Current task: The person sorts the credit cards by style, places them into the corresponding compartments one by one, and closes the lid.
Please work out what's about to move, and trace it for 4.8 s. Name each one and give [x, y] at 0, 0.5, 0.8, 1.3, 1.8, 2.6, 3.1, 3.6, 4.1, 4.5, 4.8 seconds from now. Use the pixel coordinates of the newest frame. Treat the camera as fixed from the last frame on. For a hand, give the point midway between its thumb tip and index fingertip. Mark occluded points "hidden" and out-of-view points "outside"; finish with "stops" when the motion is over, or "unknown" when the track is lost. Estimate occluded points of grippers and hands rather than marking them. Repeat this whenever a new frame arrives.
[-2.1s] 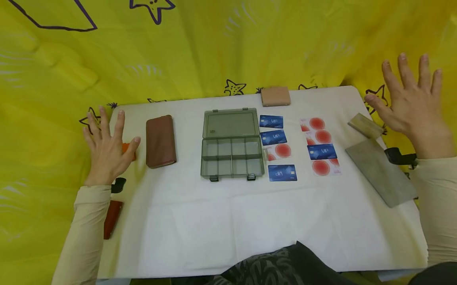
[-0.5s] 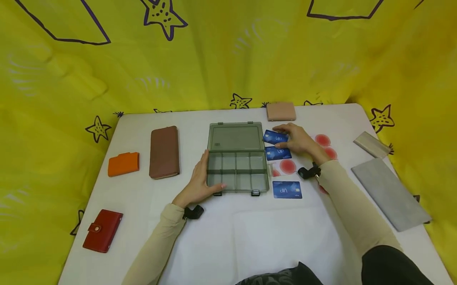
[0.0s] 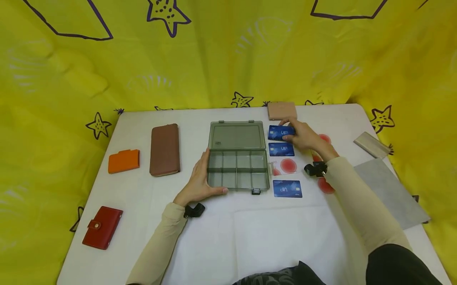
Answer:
blue VIP card: [281, 133] [259, 148] [233, 166] [224, 180] [222, 182] [222, 182] [222, 182] [222, 182] [222, 182] hidden hidden
blue VIP card: [281, 149] [281, 149] [281, 149] [281, 149] [281, 149] [283, 148] [276, 139] [233, 171] [230, 179] [223, 181] [223, 181]
right hand: [287, 129] [269, 148] [242, 170] [233, 180] [284, 143] [290, 147] [286, 140] [242, 173] [238, 181] [278, 172] [299, 189]

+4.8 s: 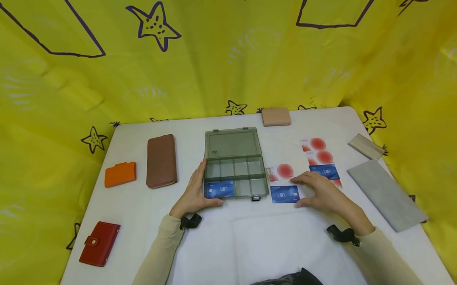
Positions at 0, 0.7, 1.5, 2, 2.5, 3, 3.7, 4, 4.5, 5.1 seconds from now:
blue VIP card: [285, 194] [286, 196] [251, 173] [224, 184] [219, 190] stops
blue VIP card: [324, 172] [324, 172] [324, 172] [324, 172] [324, 172] [324, 172] [323, 174] [323, 173] [326, 173] [303, 156]
right hand: [296, 193] [297, 193] [262, 173] [233, 185] [260, 173] [328, 167] [331, 172] [331, 173] [332, 172] [310, 154]

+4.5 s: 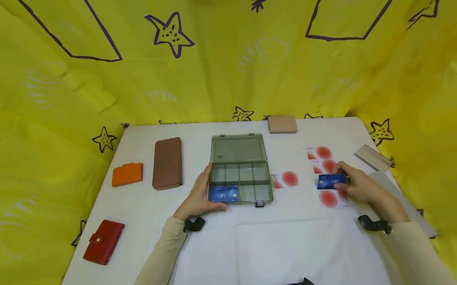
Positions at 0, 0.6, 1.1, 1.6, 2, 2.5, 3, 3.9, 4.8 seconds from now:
blue VIP card: [332, 181] [310, 163] [262, 172] [235, 186] [229, 191] [225, 194] stops
white card with red circle: [286, 180] [286, 180] [286, 180] [286, 180] [286, 180] [286, 180] [286, 180] [288, 176] [271, 184]
right hand: [338, 181] [316, 161] [268, 174] [241, 190] [237, 195] [269, 177] [293, 183] [297, 173] [284, 186]

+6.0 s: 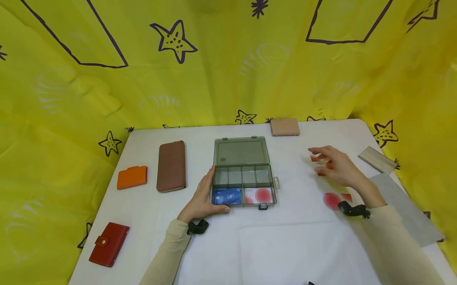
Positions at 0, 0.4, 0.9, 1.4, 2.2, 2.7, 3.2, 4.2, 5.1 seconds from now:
white card with red circle: [321, 156] [321, 156] [323, 155] [322, 155] [321, 144] [289, 168] [266, 189] [257, 196] [257, 196]
right hand: [315, 160] [332, 152] [331, 155] [332, 156] [329, 144] [298, 166] [276, 192] [316, 165] [332, 168]

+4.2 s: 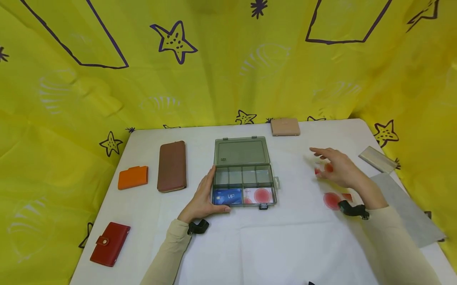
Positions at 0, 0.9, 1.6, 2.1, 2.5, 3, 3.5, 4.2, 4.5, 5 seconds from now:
white card with red circle: [326, 169] [328, 168] [312, 161] [283, 173] [274, 184] [263, 197] [259, 197] stops
right hand: [316, 164] [332, 168] [319, 161] [291, 177] [283, 187] [271, 201] [272, 196] [344, 193] [347, 204] [348, 206]

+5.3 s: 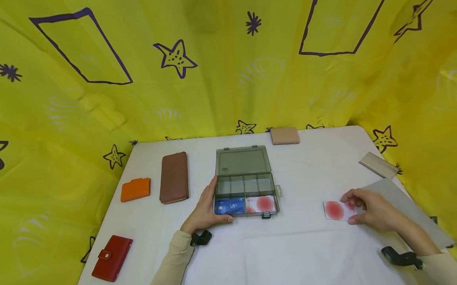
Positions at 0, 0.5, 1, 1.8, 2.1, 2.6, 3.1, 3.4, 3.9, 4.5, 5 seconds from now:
translucent green compartment box: [244, 186] [244, 186] [244, 186] [244, 186] [244, 187] [245, 188] [245, 196] stops
white card with red circle: [338, 210] [328, 206] [292, 194] [260, 205] stops
left hand: [228, 197] [227, 197] [227, 197] [227, 197] [227, 197] [208, 181] [231, 196] [232, 205] [229, 204] [234, 204] [235, 205]
right hand: [349, 214] [337, 202] [303, 196] [275, 184] [277, 171] [276, 172] [265, 188] [266, 206] [270, 206] [263, 206] unknown

